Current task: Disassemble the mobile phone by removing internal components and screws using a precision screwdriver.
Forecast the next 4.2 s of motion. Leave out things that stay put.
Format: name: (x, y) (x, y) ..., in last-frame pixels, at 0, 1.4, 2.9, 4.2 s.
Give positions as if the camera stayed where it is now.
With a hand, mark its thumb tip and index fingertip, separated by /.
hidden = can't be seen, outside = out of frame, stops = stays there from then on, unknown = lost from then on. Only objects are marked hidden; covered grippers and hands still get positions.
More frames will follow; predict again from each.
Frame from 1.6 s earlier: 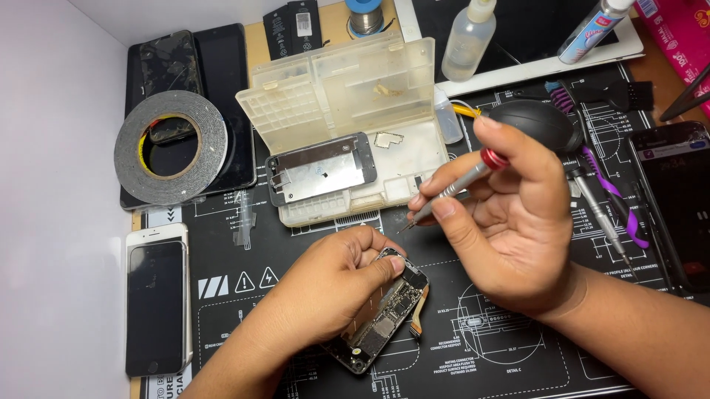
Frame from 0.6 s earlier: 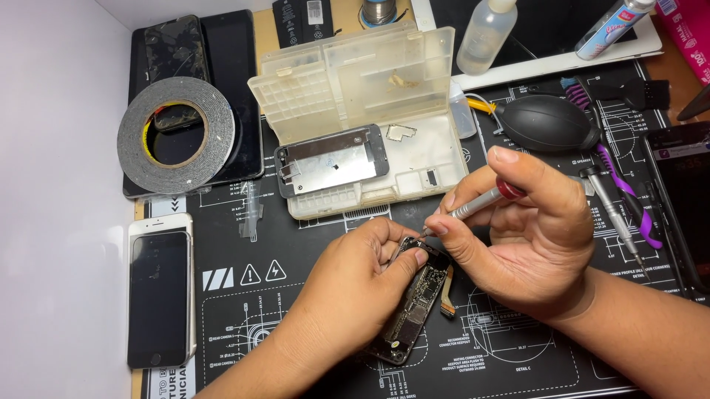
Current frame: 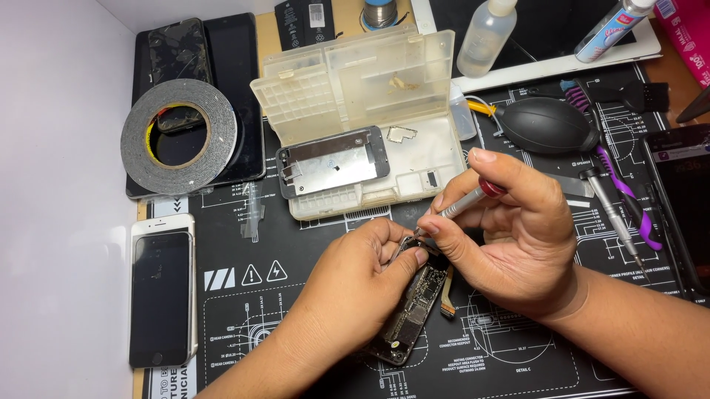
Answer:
silver precision screwdriver with red cap: (460, 205) (455, 202) (439, 212) (422, 224)
left hand: (421, 253)/(420, 255) (420, 252)/(414, 256) (417, 246)/(405, 256) (416, 252)/(408, 248)
right hand: (430, 226)/(481, 160) (426, 226)/(471, 157) (421, 231)/(443, 187) (412, 242)/(429, 203)

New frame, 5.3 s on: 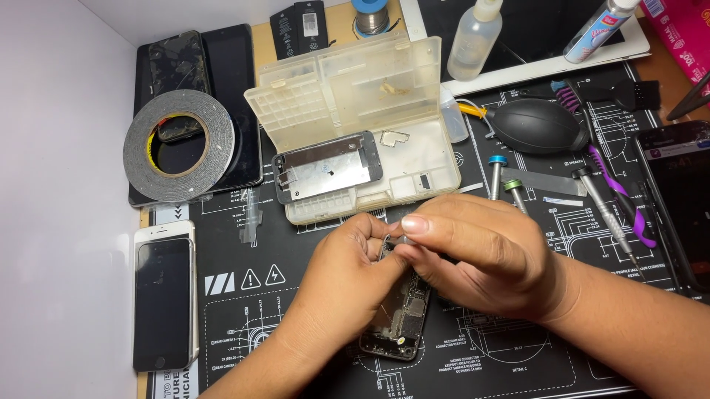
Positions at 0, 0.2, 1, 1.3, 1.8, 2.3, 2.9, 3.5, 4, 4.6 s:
opened phone with exposed circuit board: (397, 299) (397, 299) (397, 298) (405, 290) (383, 240) (384, 240) (380, 241) (375, 257) (376, 260) (401, 297)
silver precision screwdriver with red cap: hidden hidden (411, 240) (535, 228) (555, 184) (549, 186) (528, 200) (517, 117) (508, 119) (490, 159)
left hand: (414, 247)/(401, 243) (409, 253)/(399, 247) (413, 245)/(397, 247) (418, 241)/(407, 239) (383, 211)/(391, 191) (387, 213)/(390, 194) (380, 212)/(383, 192) (377, 215)/(380, 202) (381, 217)/(386, 204) (415, 246)/(424, 233)
right hand: (406, 249)/(414, 224) (399, 253)/(417, 228) (408, 249)/(431, 229) (501, 243)/(518, 219) (544, 189)/(668, 151) (536, 193)/(652, 153) (508, 206)/(640, 172) (512, 123)/(580, 53) (502, 127)/(556, 56) (493, 168)/(543, 84)

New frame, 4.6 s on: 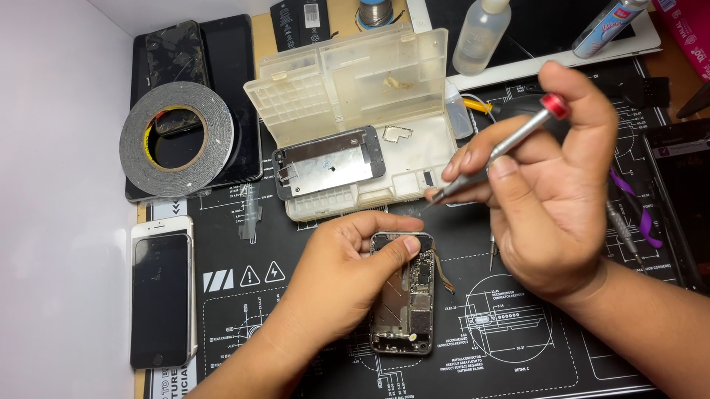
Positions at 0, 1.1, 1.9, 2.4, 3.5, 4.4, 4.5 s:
silver precision screwdriver with red cap: (495, 154) (474, 168) (481, 158) (481, 159) (443, 184) stops
left hand: (416, 242)/(425, 229) (415, 238)/(421, 226) (402, 243)/(409, 234) (411, 251)/(410, 231) (412, 247)/(403, 251) stops
right hand: (498, 163)/(550, 77) (473, 184)/(505, 105) (480, 168)/(522, 87) (478, 170)/(516, 90) (444, 193)/(455, 117) stops

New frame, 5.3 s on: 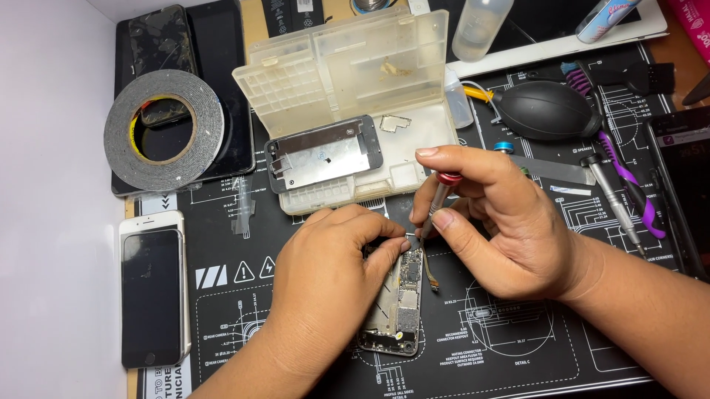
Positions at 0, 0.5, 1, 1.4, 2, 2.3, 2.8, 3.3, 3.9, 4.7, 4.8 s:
silver precision screwdriver with red cap: (435, 207) (430, 210) (427, 223) hidden hidden hidden hidden (421, 227) (448, 279) (438, 276) (438, 273)
left hand: (406, 242)/(399, 240) (402, 242)/(400, 240) (402, 243)/(400, 237) (397, 241)/(390, 242) (403, 238)/(396, 243) (393, 241)/(391, 242) (379, 246)/(384, 239) (369, 248)/(371, 231) (373, 254)/(370, 240) (378, 254)/(377, 258) (374, 249)/(378, 252)
right hand: (440, 217)/(424, 156) (438, 218)/(419, 161) (424, 234)/(408, 198) (415, 258)/(404, 226) (409, 261)/(408, 228) (407, 257)/(400, 233) (408, 251)/(401, 221) (434, 244)/(411, 159) (400, 312)/(459, 298) (401, 317)/(441, 293) (398, 322)/(449, 296)

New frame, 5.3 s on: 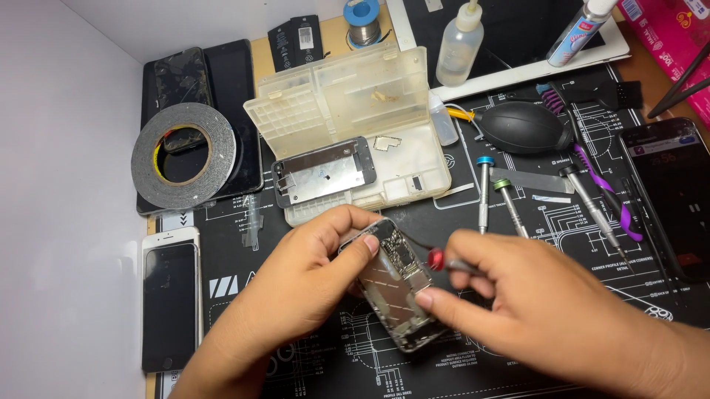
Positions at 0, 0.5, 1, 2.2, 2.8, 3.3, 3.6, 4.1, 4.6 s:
opened phone with exposed circuit board: (395, 285) (459, 254) (466, 239) (497, 241) (499, 246) (491, 230) (501, 230) (508, 233) (510, 230)
silver precision screwdriver with red cap: (466, 267) (533, 206) (560, 197) (548, 196) (544, 199) (562, 196) stops
left hand: (373, 239)/(389, 234) (396, 240)/(405, 212) (409, 255)/(412, 220) (424, 262)/(428, 243) (429, 271)/(428, 253) (427, 265)/(425, 242) (434, 269)/(434, 241) (434, 273)/(439, 246) (437, 273)/(439, 246)
right hand: (424, 302)/(470, 295) (474, 248)/(541, 232) (494, 239)/(553, 199) (464, 262)/(469, 224) (462, 267)/(475, 225) (468, 274)/(513, 203) (457, 270)/(459, 224) (454, 268)/(499, 229) (449, 263)/(471, 250)

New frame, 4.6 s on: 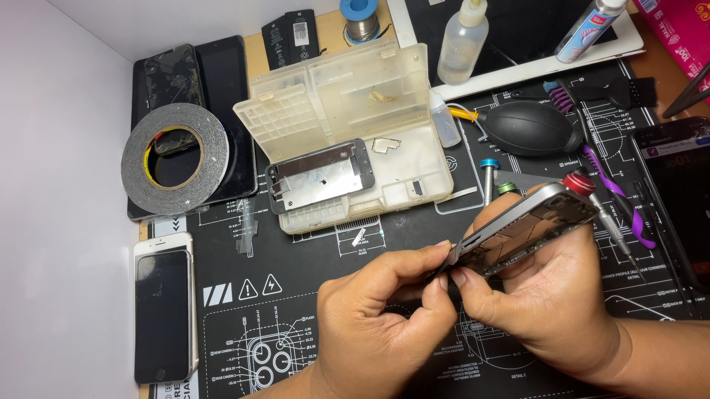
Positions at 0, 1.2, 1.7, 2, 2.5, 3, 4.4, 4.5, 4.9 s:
opened phone with exposed circuit board: (515, 235) (501, 236) (501, 231) (503, 230) (496, 232) stops
silver precision screwdriver with red cap: (570, 194) (554, 194) (552, 187) (553, 188) (547, 188) (549, 196) (553, 187) stops
right hand: (451, 268)/(474, 255) (446, 274)/(465, 223) (447, 272)/(467, 220) (449, 270)/(447, 236) (443, 273)/(456, 232) (443, 271)/(449, 255) (476, 256)/(489, 225) (476, 254)/(490, 218) (480, 253)/(466, 227)

